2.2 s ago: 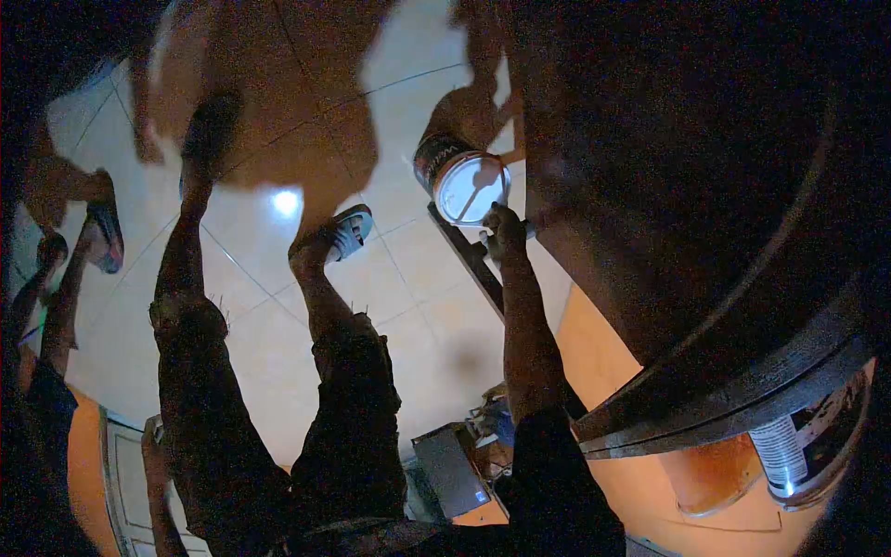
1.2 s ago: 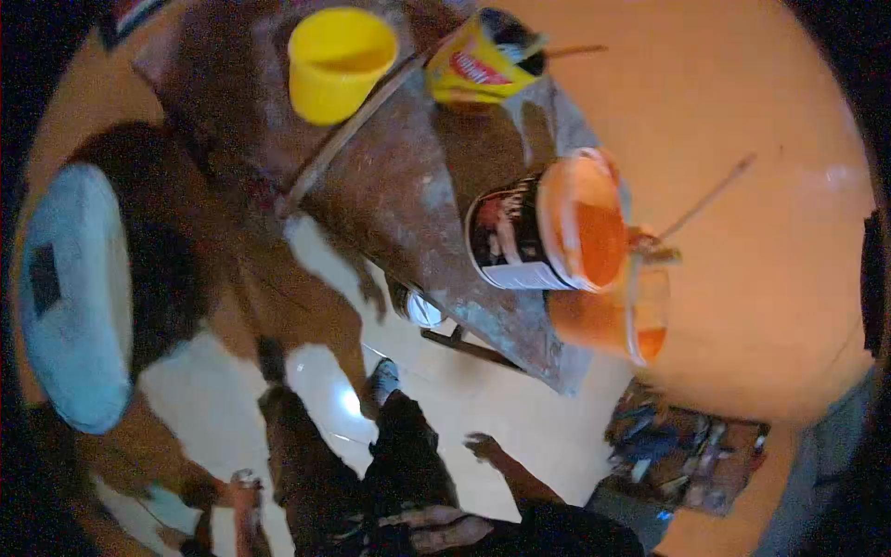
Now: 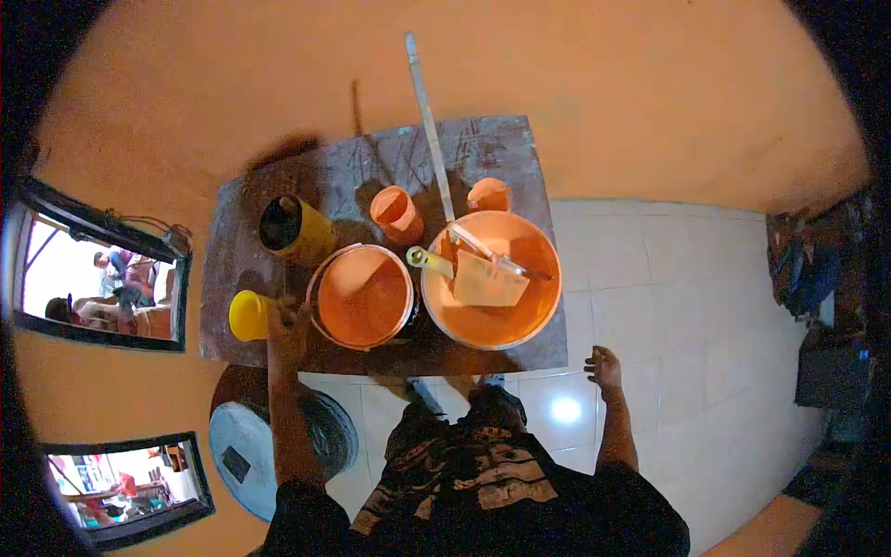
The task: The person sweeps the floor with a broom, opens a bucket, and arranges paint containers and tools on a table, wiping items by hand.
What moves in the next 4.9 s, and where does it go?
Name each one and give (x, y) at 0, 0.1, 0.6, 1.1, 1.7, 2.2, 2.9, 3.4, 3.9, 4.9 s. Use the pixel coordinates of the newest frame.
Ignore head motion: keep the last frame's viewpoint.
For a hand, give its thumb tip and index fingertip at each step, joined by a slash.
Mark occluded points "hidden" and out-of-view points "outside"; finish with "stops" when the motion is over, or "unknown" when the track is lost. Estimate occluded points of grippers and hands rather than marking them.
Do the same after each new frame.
wooden-handled paintbrush: hidden hidden hidden (502, 206) (493, 188) (483, 183) (475, 176) (483, 147) (519, 147) (483, 304)
orange cut-bottle container with jagged rim: (489, 198) (489, 198) (489, 198) (489, 198) (489, 198) (489, 198) (489, 198) (456, 164) (493, 167) (471, 154)
left hand: (311, 315)/(303, 305) (319, 321)/(314, 318) (308, 318)/(311, 323) (276, 364)/(280, 365) (334, 367)/(333, 360) (340, 383)/(338, 377) (344, 362)/(342, 354) (431, 188)/(410, 144) (462, 198)/(459, 158) (449, 189)/(437, 160)
right hand: (594, 353)/(592, 351) (589, 365)/(587, 363) (592, 309)/(591, 307) (471, 212)/(479, 206) (479, 179)/(494, 179) (473, 179)/(482, 171) (481, 170)/(485, 157) (501, 134)/(508, 132) (571, 135)/(576, 125) (486, 321)/(494, 316)

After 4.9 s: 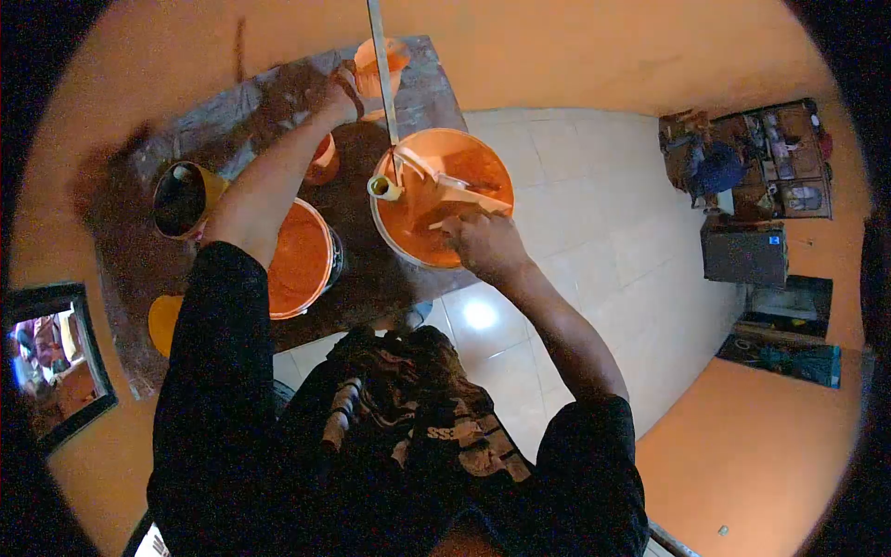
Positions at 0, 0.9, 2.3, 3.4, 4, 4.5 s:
long wooden stirring stick: (384, 77) (384, 77) (384, 77) (440, 59) (464, 55) outside
wooden-handled paintbrush: (434, 223) (447, 204) (479, 266) stops
orange cut-bottle container with jagged rim: (377, 75) (355, 72) (423, 32) (600, 159) (587, 160) (584, 163)
left hand: (371, 109)/(353, 81) (355, 97)/(340, 66) (424, 93)/(399, 1) (453, 85)/(448, 73) (482, 106)/(478, 74) (481, 22)/(479, 7)
right hand: (452, 237)/(457, 231) (487, 201)/(483, 192) (517, 160)/(575, 62) (604, 158)/(643, 127) (589, 160)/(626, 122) (589, 165)/(626, 125)

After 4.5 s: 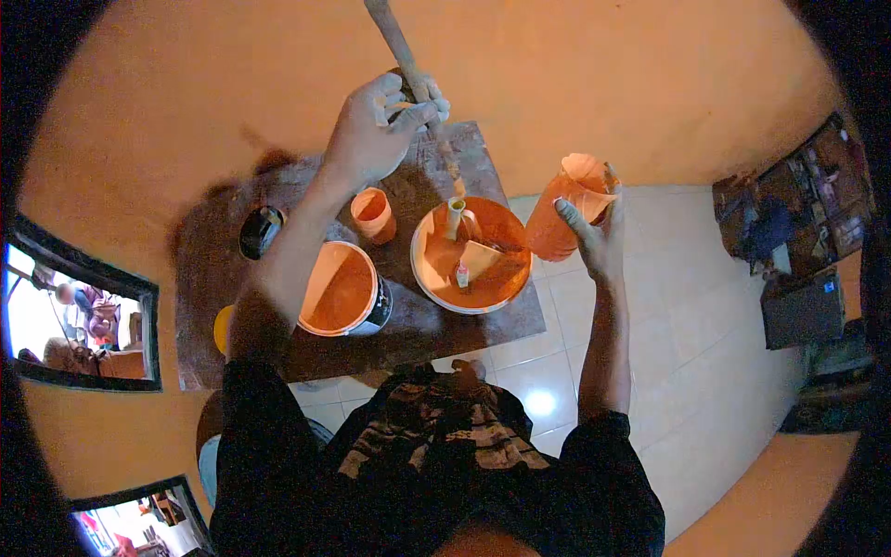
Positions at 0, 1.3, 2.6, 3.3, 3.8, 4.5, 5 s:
long wooden stirring stick: (418, 86) (434, 98) stops
orange cut-bottle container with jagged rim: (568, 207) (572, 208) (533, 204) (469, 232) (473, 232) (490, 225) (491, 224)
left hand: (437, 108)/(436, 98) (444, 101)/(444, 91) (420, 241)/(401, 219) (438, 290)/(411, 265) (409, 253)/(372, 217) (380, 238)/(356, 180) (381, 218)/(364, 167)
right hand: (562, 205)/(600, 168) (561, 204)/(602, 166) (525, 204)/(560, 160) (467, 244)/(480, 192) (472, 247)/(487, 189) (484, 245)/(527, 189) (484, 243)/(531, 190)

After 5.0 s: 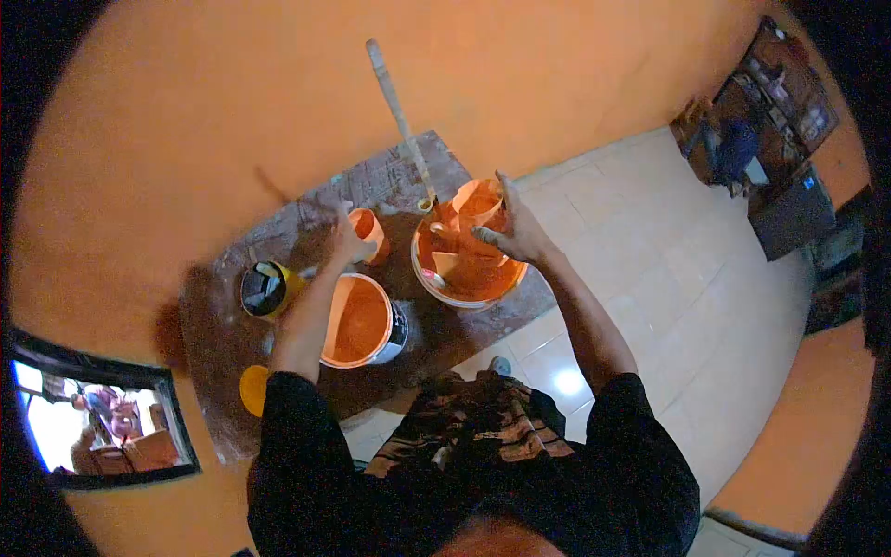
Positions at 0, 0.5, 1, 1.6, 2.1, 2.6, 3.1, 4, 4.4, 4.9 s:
large orange paint bucket: (469, 255) (469, 255) (469, 255) (469, 255) (469, 255) (472, 254) (475, 257) (463, 210) (487, 206) (468, 204)
long wooden stirring stick: (402, 123) (402, 123) (402, 123) (402, 123) (402, 123) (390, 114) (408, 112) (462, 44) (515, 28) (459, 33)
orange cut-bottle container with jagged rim: (477, 214) (482, 212) (499, 223) (505, 227) (505, 231) (501, 232) (507, 245) (498, 228) (514, 237) (491, 222)
orange round plastic cup: (368, 235) (378, 208) (447, 219) (458, 225) (454, 226) (451, 226) (454, 231) (461, 167) (488, 166) (450, 160)
left hand: (373, 242)/(344, 199) (383, 232)/(348, 158) (445, 247)/(428, 174) (466, 240)/(432, 175) (420, 253)/(397, 254) (404, 250)/(418, 262) (398, 246)/(406, 257) (410, 159)/(410, 173) (446, 141)/(461, 157) (407, 146)/(426, 152)
right hand: (477, 232)/(504, 173) (477, 223)/(510, 164) (495, 235)/(521, 172) (505, 218)/(528, 173) (540, 197)/(524, 205) (526, 199)/(515, 221) (537, 204)/(511, 221) (561, 208)/(536, 226) (585, 225)/(555, 243) (561, 201)/(535, 216)

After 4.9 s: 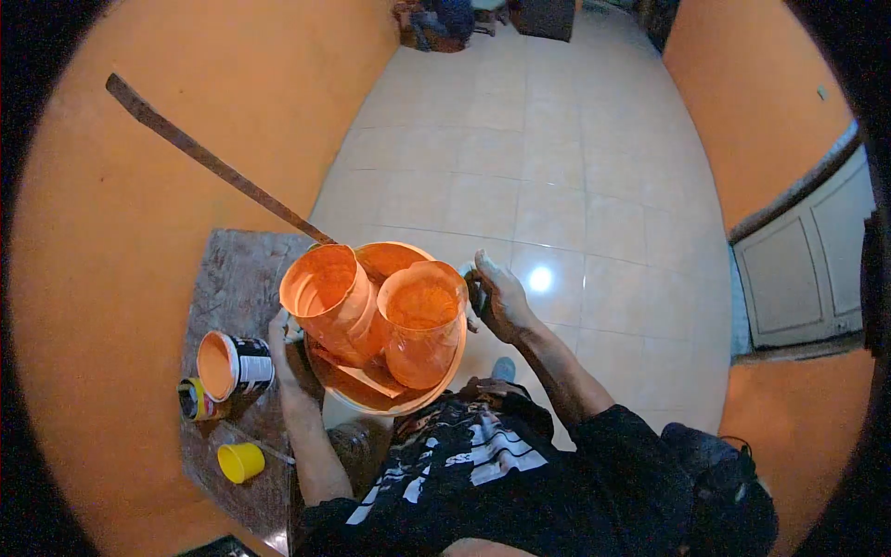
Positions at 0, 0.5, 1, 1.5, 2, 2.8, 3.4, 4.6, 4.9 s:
large orange paint bucket: (386, 331) (377, 319) (408, 303) (458, 294) (461, 291) (390, 335) (398, 322) (393, 309) (388, 311)
long wooden stirring stick: (216, 164) (202, 135) (226, 75) (248, 30) (241, 32) (183, 147) (247, 176) (243, 202) (222, 202)
orange cut-bottle container with jagged rim: (422, 322) (420, 307) (460, 288) (509, 276) (515, 267) (440, 314) (438, 298) (419, 274) (413, 283)
orange round plastic cup: (331, 302) (326, 290) (357, 272) (400, 259) (402, 253) (339, 308) (362, 293) (360, 288) (353, 295)
left hand: (280, 314)/(304, 296) (261, 314)/(287, 323) (268, 308)/(288, 307) (298, 306)/(311, 295) (305, 309)/(316, 300) (282, 345)/(294, 336) (314, 333)/(327, 320) (316, 336)/(336, 340) (280, 383)/(286, 370)
right hand: (482, 251)/(464, 288) (471, 233)/(448, 266) (503, 210)/(478, 249) (556, 188)/(531, 224) (558, 185)/(546, 223) (471, 241)/(465, 267) (466, 239)/(447, 250) (437, 219)/(419, 239) (444, 231)/(425, 245)

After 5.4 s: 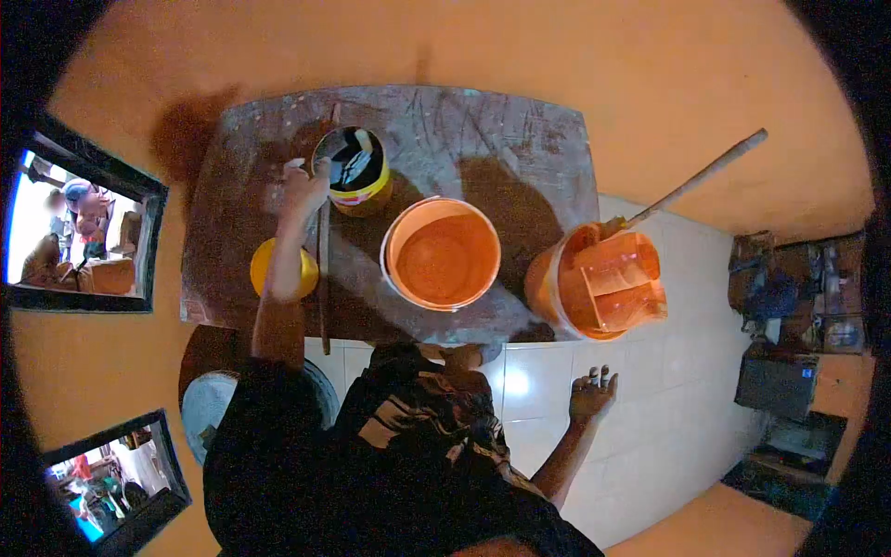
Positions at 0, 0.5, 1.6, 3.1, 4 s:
yellow labelled tub holding tools: (354, 170) (355, 170) (393, 165) (395, 183) (450, 222)
left hand: (327, 161)/(307, 167) (338, 181)/(343, 191) (317, 173)/(327, 137) (330, 200)/(335, 167) (409, 224)/(408, 191)
right hand: (618, 374)/(607, 368) (563, 385)/(551, 382) (545, 363)/(529, 359) (487, 290)/(484, 289) (529, 334)/(518, 336)

